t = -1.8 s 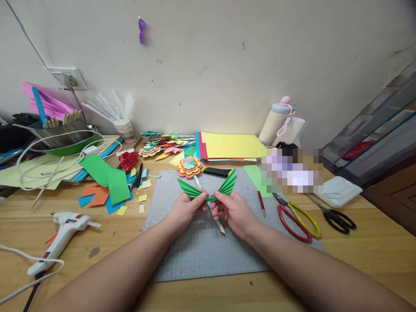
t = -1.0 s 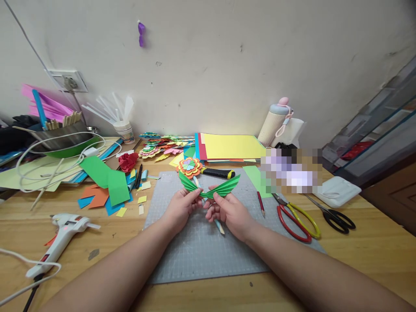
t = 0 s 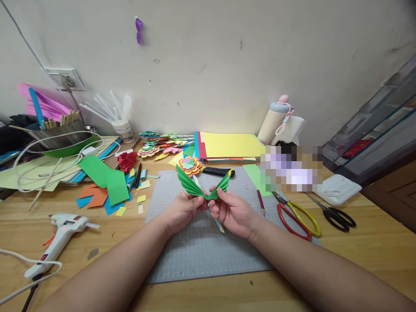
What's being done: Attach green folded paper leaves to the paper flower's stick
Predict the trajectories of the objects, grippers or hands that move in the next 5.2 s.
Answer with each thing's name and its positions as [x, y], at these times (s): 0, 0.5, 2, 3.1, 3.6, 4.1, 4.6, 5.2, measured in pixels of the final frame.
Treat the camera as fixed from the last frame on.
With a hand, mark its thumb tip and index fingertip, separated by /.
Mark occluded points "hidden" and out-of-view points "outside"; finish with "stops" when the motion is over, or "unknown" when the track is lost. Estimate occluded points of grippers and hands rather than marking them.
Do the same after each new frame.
left hand: [206, 198]/[211, 195] [211, 204]/[214, 199] [210, 201]/[206, 193] [210, 201]/[206, 192] [203, 203]/[202, 199] [208, 205]/[207, 202] [209, 199]/[208, 192] [204, 193]/[206, 180]
right hand: [217, 187]/[211, 191] [213, 194]/[215, 201] [213, 192]/[213, 198] [216, 196]/[219, 198] [214, 206]/[211, 205] [206, 212]/[207, 214] [207, 205]/[208, 214] [205, 208]/[209, 222]

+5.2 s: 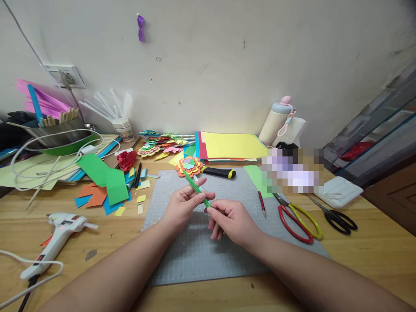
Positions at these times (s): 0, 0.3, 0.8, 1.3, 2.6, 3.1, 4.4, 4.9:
left hand: [206, 194]/[207, 181] [202, 190]/[205, 180] [197, 185]/[200, 179] [207, 195]/[213, 194] [196, 188]/[197, 183] [207, 198]/[209, 196] [211, 205]/[225, 199] [211, 211]/[221, 197]
right hand: [206, 209]/[210, 223] [206, 210]/[210, 223] [205, 211]/[209, 224] [208, 207]/[208, 219] [206, 206]/[206, 212] [210, 207]/[207, 222] [210, 212]/[213, 230] [210, 218]/[218, 235]

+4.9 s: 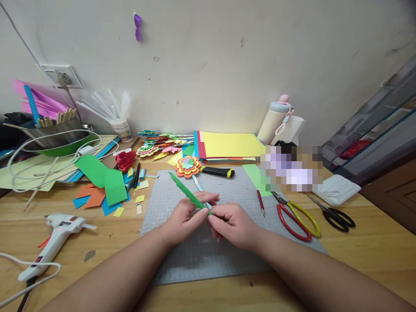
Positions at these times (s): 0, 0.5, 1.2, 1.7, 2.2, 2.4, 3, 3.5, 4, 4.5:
left hand: [209, 210]/[219, 196] [209, 203]/[208, 202] [207, 204]/[220, 195] [209, 207]/[220, 194] [207, 205]/[206, 198] [206, 203]/[205, 199] [206, 196]/[217, 193] [207, 201]/[220, 197] [209, 206]/[222, 200] [204, 197]/[218, 196]
right hand: [208, 218]/[216, 235] [208, 211]/[209, 223] [206, 213]/[208, 228] [205, 210]/[207, 224] [211, 212]/[219, 223] [208, 211]/[213, 219] [205, 207]/[204, 216] [205, 210]/[204, 221] [206, 213]/[208, 226] [206, 212]/[207, 221]

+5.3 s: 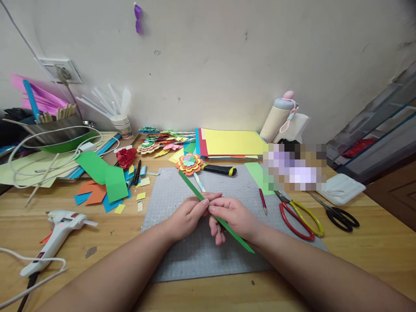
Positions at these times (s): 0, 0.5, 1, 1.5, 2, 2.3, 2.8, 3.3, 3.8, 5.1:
left hand: [210, 200]/[223, 196] [210, 203]/[221, 194] [208, 204]/[220, 195] [211, 206]/[224, 198] [209, 201]/[221, 194] [211, 202]/[222, 197] [209, 202]/[221, 197] [209, 204]/[221, 198] [210, 204]/[222, 197] [213, 211]/[220, 197]
right hand: [207, 206]/[208, 218] [207, 206]/[209, 219] [206, 211]/[206, 219] [206, 212]/[211, 232] [205, 209]/[204, 221] [205, 209]/[204, 217] [205, 213]/[205, 224] [205, 215]/[205, 227] [208, 215]/[207, 227] [217, 206]/[215, 216]

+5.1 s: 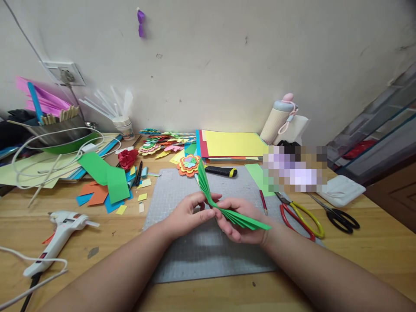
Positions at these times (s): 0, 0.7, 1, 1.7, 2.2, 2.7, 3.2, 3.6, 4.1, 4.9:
green pleated paper leaves: [214, 206] [210, 195] [211, 199] stops
left hand: [215, 211]/[221, 198] [206, 194]/[205, 200] [209, 199]/[208, 198] [215, 210]/[218, 209] [216, 205]/[217, 213] [215, 203]/[216, 216] [209, 206]/[217, 201] stops
right hand: [218, 206]/[217, 216] [218, 199]/[213, 207] [219, 195]/[214, 197] [216, 193]/[216, 200] [213, 202]/[209, 200] [214, 205]/[210, 208] [217, 194]/[212, 219] [215, 202]/[212, 210] [216, 201]/[212, 204] [216, 200]/[215, 216]

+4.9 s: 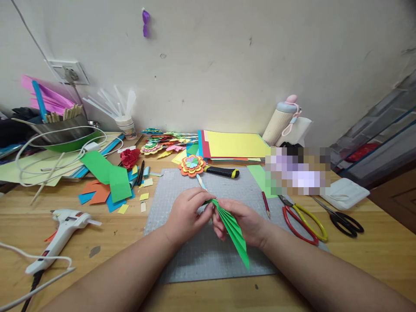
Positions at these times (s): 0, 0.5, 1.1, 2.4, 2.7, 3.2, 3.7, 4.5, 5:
left hand: [212, 205]/[217, 200] [214, 201]/[210, 203] [214, 204]/[204, 219] [214, 209]/[216, 211] [212, 207]/[213, 212] [212, 200]/[213, 205] [217, 207]/[212, 199] [219, 206]/[217, 205] [219, 207]/[217, 205]
right hand: [219, 201]/[218, 217] [217, 202]/[220, 216] [212, 211]/[221, 221] [219, 216]/[208, 197] [215, 225]/[206, 194] [216, 215]/[216, 211] [222, 197]/[218, 197] [219, 195]/[221, 204] [218, 198]/[221, 207]

